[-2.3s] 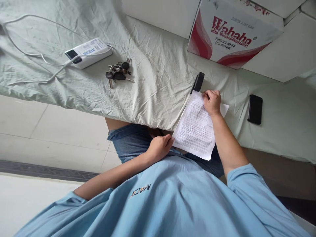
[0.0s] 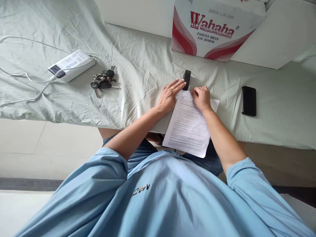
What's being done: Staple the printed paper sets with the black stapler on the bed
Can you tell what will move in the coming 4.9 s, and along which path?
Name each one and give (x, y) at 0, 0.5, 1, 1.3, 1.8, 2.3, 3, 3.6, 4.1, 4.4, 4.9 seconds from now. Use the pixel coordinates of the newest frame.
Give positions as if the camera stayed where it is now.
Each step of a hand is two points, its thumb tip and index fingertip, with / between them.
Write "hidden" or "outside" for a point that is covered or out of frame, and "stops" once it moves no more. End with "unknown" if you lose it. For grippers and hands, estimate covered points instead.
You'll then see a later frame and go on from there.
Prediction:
stack of printed paper sheets: (190, 124) (190, 125) (190, 131) (187, 130) (188, 120) (190, 119) (192, 119) stops
left hand: (176, 93)/(186, 84) (177, 95)/(188, 87) (175, 89)/(179, 80) (182, 103)/(176, 109) (176, 100)/(172, 105) (177, 97)/(169, 105) unknown
right hand: (190, 89)/(190, 95) (190, 89)/(190, 95) (194, 97)/(195, 102) (194, 94)/(193, 99) (215, 103)/(216, 99) (209, 106)/(210, 104) (214, 104)/(215, 103) (215, 104)/(217, 102) (216, 104)/(218, 104) (217, 104)/(220, 107) (217, 104)/(221, 108)

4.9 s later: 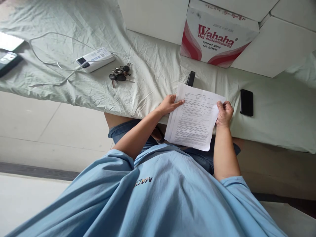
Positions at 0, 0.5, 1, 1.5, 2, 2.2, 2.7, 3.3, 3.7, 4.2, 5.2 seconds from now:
stack of printed paper sheets: (195, 117) (193, 109) (214, 103) (234, 85) (217, 95) (214, 103) (211, 106) (207, 124) (202, 119) (198, 118) (197, 119)
left hand: (188, 101)/(182, 105) (181, 92)/(180, 97) (192, 92)/(195, 96) (184, 91)/(184, 87) (184, 102)/(184, 98) (186, 105)/(186, 99) (189, 97)/(180, 102) (198, 110)/(187, 109) (184, 98)/(183, 94) (180, 89)/(184, 87) (182, 90)/(189, 86)
right hand: (217, 102)/(221, 107) (221, 127)/(219, 132) (201, 142)/(200, 136) (223, 123)/(230, 113) (226, 116)/(232, 109) (222, 116)/(228, 110) (219, 124)/(223, 119) (224, 113)/(229, 103) (209, 97)/(210, 99) (211, 98)/(216, 105) (213, 99)/(216, 105)

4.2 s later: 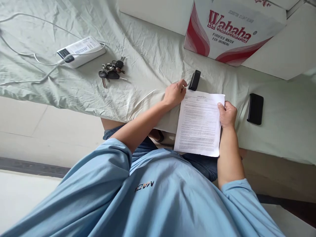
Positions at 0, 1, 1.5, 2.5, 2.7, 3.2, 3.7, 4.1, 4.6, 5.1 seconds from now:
black stapler: (195, 80) (196, 80) (196, 87) stops
left hand: (182, 90)/(187, 87) (185, 92)/(193, 86) (185, 89)/(192, 80) (197, 107)/(180, 106) (194, 103)/(186, 108) (195, 104)/(184, 109) (196, 106)/(181, 109) (197, 107)/(183, 110) (194, 102)/(179, 106) (194, 108)/(181, 107)
right hand: (217, 102)/(221, 110) (218, 102)/(221, 109) (221, 107)/(221, 111) (225, 113)/(227, 113) (226, 112)/(226, 111) stops

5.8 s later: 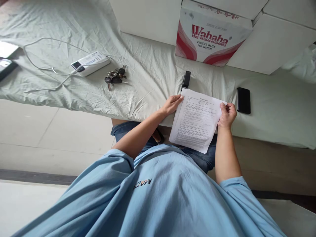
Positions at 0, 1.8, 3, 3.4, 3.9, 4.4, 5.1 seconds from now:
stack of printed paper sheets: (197, 120) (197, 110) (216, 103) (206, 101) (207, 124) (204, 117) (201, 117)
left hand: (186, 96)/(178, 104) (178, 89)/(180, 94) unknown
right hand: (222, 102)/(223, 107) (192, 135)/(189, 130) (220, 114)/(224, 109) (219, 122)/(220, 119) (218, 118)/(221, 112) (215, 115)/(217, 112) (215, 111)/(214, 112)

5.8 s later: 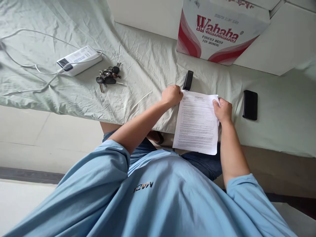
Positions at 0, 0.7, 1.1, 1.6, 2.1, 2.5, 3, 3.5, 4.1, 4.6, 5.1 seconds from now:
stack of printed paper sheets: (197, 122) (197, 121) (197, 121) (196, 120) (199, 122) (202, 123) (200, 117) (198, 115) (198, 116) stops
left hand: (179, 93)/(180, 97) (181, 89)/(182, 93) (180, 88)/(182, 89) (184, 93)/(189, 86) (185, 85)/(184, 86) (183, 84)/(180, 96) (191, 97)/(184, 98) (184, 85)/(187, 92) (183, 85)/(187, 93) (185, 89)/(187, 95) unknown
right hand: (213, 101)/(218, 106) (215, 98)/(219, 106) (217, 100)/(220, 105) (215, 98)/(220, 106) (219, 103)/(220, 103) (221, 105)/(220, 104) (224, 102)/(220, 99) (223, 102)/(220, 99) (225, 100)/(223, 102) (223, 101)/(222, 103) (228, 98)/(227, 103)

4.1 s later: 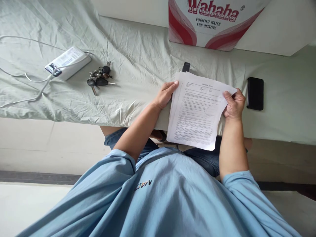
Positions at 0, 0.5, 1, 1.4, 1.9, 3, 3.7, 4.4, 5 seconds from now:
stack of printed paper sheets: (198, 111) (198, 111) (198, 112) (199, 113) (196, 113) (196, 106) (205, 84) (219, 103) (230, 107)
right hand: (226, 91)/(224, 93) (224, 92)/(223, 94) (229, 89)/(229, 94) (226, 91)/(227, 95) (223, 93)/(224, 96) (216, 93)/(215, 90) (221, 126)/(223, 111) (228, 117)/(239, 110) (232, 114)/(244, 102)

